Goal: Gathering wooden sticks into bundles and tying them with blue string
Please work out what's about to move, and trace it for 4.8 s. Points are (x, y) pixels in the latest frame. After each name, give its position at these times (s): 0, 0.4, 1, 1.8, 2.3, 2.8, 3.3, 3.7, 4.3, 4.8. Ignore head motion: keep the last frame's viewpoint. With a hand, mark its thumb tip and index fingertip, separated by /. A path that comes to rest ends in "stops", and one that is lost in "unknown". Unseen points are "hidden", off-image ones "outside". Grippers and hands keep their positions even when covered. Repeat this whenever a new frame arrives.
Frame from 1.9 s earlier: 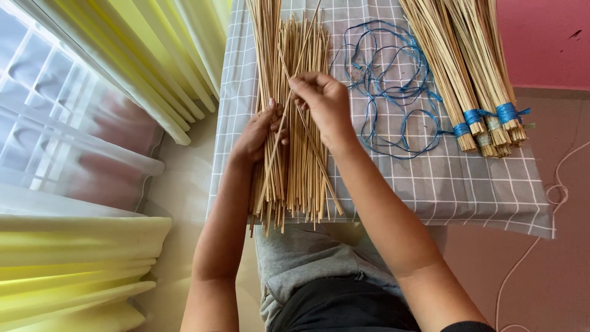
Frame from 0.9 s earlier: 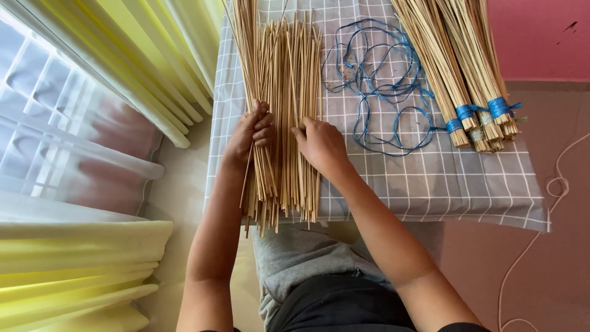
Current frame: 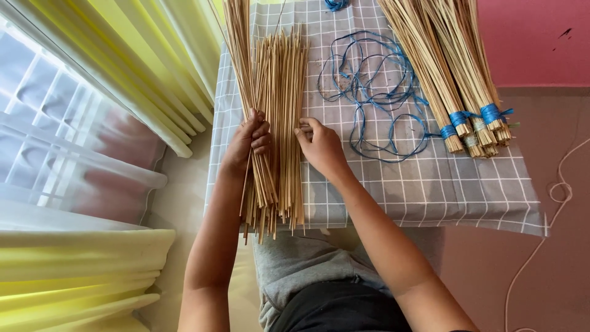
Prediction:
bundle of wooden sticks: (247, 92) (238, 89) (382, 62) (361, 77) (355, 68) (341, 66) (359, 60) (362, 68) (357, 68) (361, 64)
left hand: (252, 110)/(259, 120) (244, 99)/(253, 109) (384, 136)/(365, 154) (367, 144)/(362, 148) (360, 136)/(359, 144) (359, 135)/(355, 142) (366, 135)/(352, 142) (377, 141)/(352, 157) (367, 145)/(362, 151) (364, 135)/(352, 148)
right hand: (296, 131)/(300, 123) (313, 119)/(311, 118) (342, 46)/(355, 78) (325, 100)/(329, 90) (318, 83)/(331, 100) (306, 101)/(315, 96) (322, 88)/(337, 109) (323, 95)/(338, 114) (320, 99)/(323, 90) (323, 88)/(326, 93)

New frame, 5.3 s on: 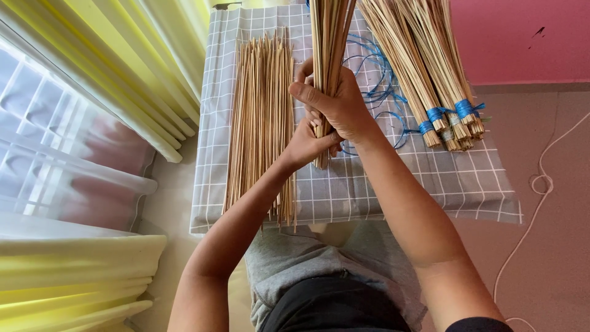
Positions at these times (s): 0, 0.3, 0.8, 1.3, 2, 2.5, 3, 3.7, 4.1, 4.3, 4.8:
bundle of wooden sticks: (327, 63) (324, 64) (327, 65) (331, 66) (200, 87) (225, 94) (228, 136) (216, 176) (218, 178) (217, 180) (216, 184)
piece of blue string: (396, 131) (396, 131) (396, 131) (396, 131) (396, 131) (396, 131) (396, 131) (396, 131) (396, 131) (396, 131) (368, 125)
left hand: (345, 133)/(339, 138) (346, 140)/(344, 139) (345, 137)/(334, 146) (343, 139)/(335, 147) (295, 105)/(293, 139) (287, 113)/(316, 120) (314, 159)/(320, 152) (313, 188)/(304, 191) (313, 190)/(306, 191) (308, 185)/(302, 189) (300, 181)/(297, 185)
right hand: (290, 87)/(299, 85) (292, 91)/(298, 80) (289, 92)/(304, 99) (299, 96)/(312, 112) (315, 159)/(323, 140) (322, 159)/(328, 151) (326, 175)/(334, 171) (326, 184)/(331, 184) (327, 184)/(329, 180) (318, 198)/(322, 159) (366, 106)/(366, 112)

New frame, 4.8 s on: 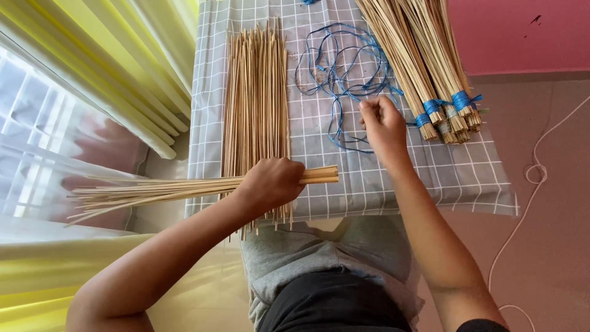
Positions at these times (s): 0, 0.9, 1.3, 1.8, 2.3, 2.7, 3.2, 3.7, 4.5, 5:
bundle of wooden sticks: (210, 186) (214, 195) (210, 199) (208, 202) (209, 203) (236, 203) (240, 202) (232, 198) (231, 206) (228, 203)
piece of blue string: (366, 124) (455, 88) (372, 160) (348, 165) (344, 141) (360, 153) (323, 185) (321, 180) (337, 201) (323, 182)
left hand: (296, 182)/(294, 185) (306, 187)/(292, 191) (296, 196)/(291, 193) (296, 199)/(292, 195) (296, 195)/(292, 191) (317, 191)/(319, 173) (326, 194)/(332, 163) (320, 179)/(310, 177) (326, 211)/(321, 201) (324, 186)/(309, 187)
right hand: (363, 103)/(363, 109) (502, 19)/(505, 22) (371, 161)/(369, 155) (339, 164)/(340, 156) (342, 136)/(343, 134) (354, 155)/(354, 147) (326, 188)/(325, 174) (333, 190)/(328, 188) (332, 180)/(331, 176) (328, 183)/(331, 185)

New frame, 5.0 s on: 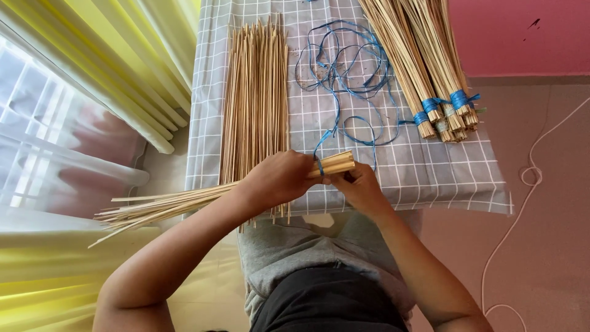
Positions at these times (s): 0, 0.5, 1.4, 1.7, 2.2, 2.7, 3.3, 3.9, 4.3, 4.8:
bundle of wooden sticks: (226, 192) (217, 191) (205, 186) (206, 191) (227, 194) (203, 188) (223, 194) (201, 189) (220, 195) (199, 188)
piece of blue string: (321, 168) (324, 172) (318, 166) (327, 174) (337, 183) (320, 165) (334, 178) (331, 183) (332, 184) (316, 165)
left hand: (321, 177)/(307, 178) (318, 183)/(312, 183) (308, 171)/(302, 167) (310, 180)/(308, 182) (323, 194)/(322, 183) (305, 171)/(301, 172) (317, 186)/(318, 182) (308, 189)/(312, 186) (312, 193)/(317, 187) (299, 172)/(300, 169)
right hand: (325, 175)/(328, 177) (332, 183)/(330, 182) (329, 182)/(322, 179) (335, 178)/(333, 178) (327, 168)/(326, 163) (331, 195)/(328, 190) (332, 172)/(328, 162) (339, 172)/(340, 172) (330, 175)/(328, 166) (330, 195)/(328, 191)

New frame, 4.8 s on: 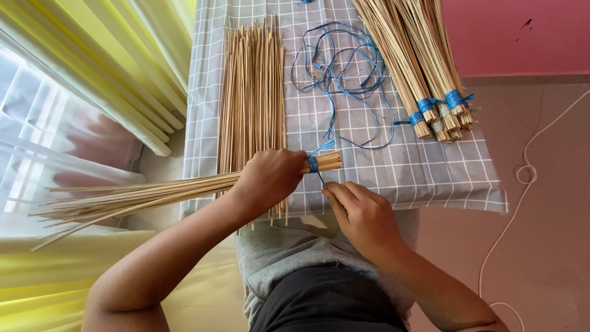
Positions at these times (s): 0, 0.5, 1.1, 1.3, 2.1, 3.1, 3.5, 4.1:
bundle of wooden sticks: (195, 188) (185, 190) (197, 194) (203, 192) (249, 210) (252, 231) (257, 252) (264, 247)
piece of blue string: (313, 164) (316, 178) (320, 181) (324, 179) (313, 157) (317, 167) (327, 190) (332, 189)
left hand: (296, 171)/(298, 168) (296, 184)/(300, 181) (301, 186)/(308, 181) (302, 185)/(310, 176) (321, 175)/(310, 184) (328, 190)/(314, 197) (341, 212)/(323, 218) (333, 196)/(328, 202)
right hand: (327, 193)/(326, 189) (326, 176)/(330, 174) (324, 172)/(322, 171) (332, 165)/(325, 162) (340, 168)/(328, 170) (337, 179)/(331, 171) (327, 188)/(321, 185) (332, 185)/(327, 180)

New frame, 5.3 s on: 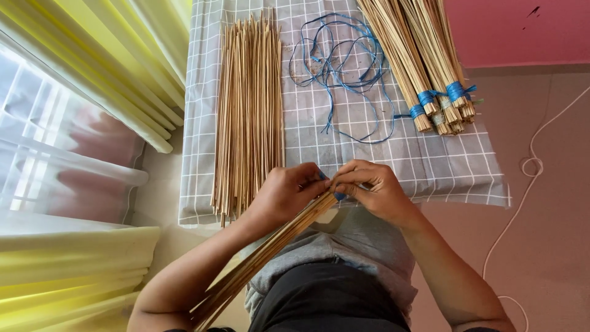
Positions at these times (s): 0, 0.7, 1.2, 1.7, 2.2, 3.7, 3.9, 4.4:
bundle of wooden sticks: (269, 249) (277, 262) (305, 266) (296, 251) (299, 242) (314, 236) (315, 236) (311, 241)
piece of blue string: (337, 193) (344, 201) (352, 202) (337, 183) (337, 161) (356, 168) (357, 169) (347, 146)
left hand: (328, 186)/(321, 185) (335, 203)/(329, 202) (345, 202)/(344, 201) (329, 181)/(321, 187) (328, 160)/(322, 164) (353, 166)/(348, 158) (352, 170)/(347, 163) (347, 170)/(344, 166)
right hand: (334, 186)/(331, 183) (337, 190)/(336, 187) (343, 193)/(342, 187) (328, 168)/(324, 166) (321, 145)/(319, 138) (333, 151)/(332, 149) (347, 151)/(337, 141) (347, 164)/(356, 175)

